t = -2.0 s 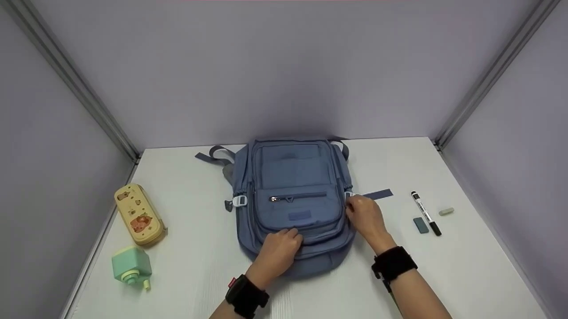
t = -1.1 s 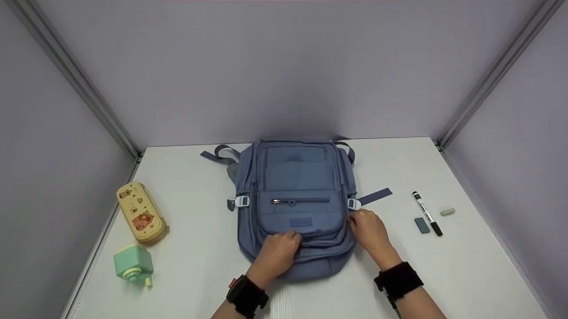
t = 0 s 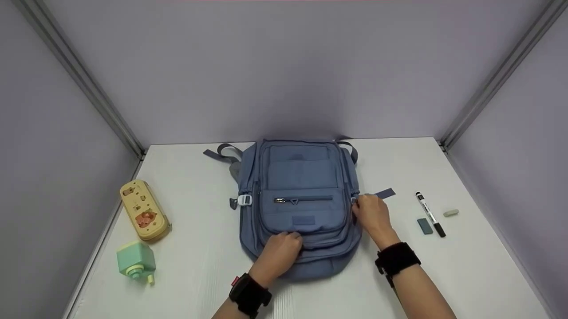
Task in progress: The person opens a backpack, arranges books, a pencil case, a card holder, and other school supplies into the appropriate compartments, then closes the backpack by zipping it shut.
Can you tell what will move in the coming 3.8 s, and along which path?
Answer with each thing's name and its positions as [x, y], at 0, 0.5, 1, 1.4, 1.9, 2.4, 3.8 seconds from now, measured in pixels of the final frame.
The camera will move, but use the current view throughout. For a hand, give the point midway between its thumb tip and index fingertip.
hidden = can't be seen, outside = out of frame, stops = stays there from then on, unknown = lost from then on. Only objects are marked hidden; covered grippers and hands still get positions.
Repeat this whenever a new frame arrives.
left hand: [296, 244] [297, 245] [294, 249] [284, 242] [286, 227] [279, 225] [269, 173]
right hand: [357, 206] [354, 188] [349, 189] [324, 223] [325, 222] [330, 223] [338, 176]

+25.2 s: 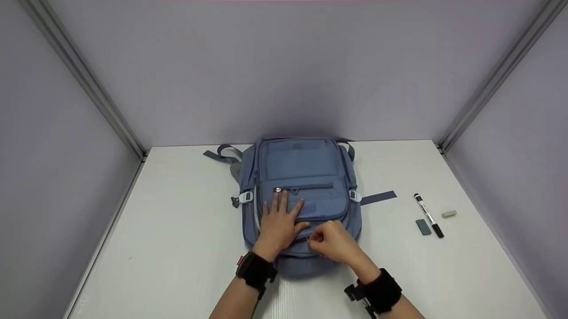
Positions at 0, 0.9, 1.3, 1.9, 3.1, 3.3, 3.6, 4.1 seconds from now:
left hand: [303, 212] [301, 243] [300, 244] [291, 243] [265, 240] [261, 236] [250, 230] [246, 214]
right hand: [310, 244] [306, 244] [314, 240] [315, 240] [299, 239] stops

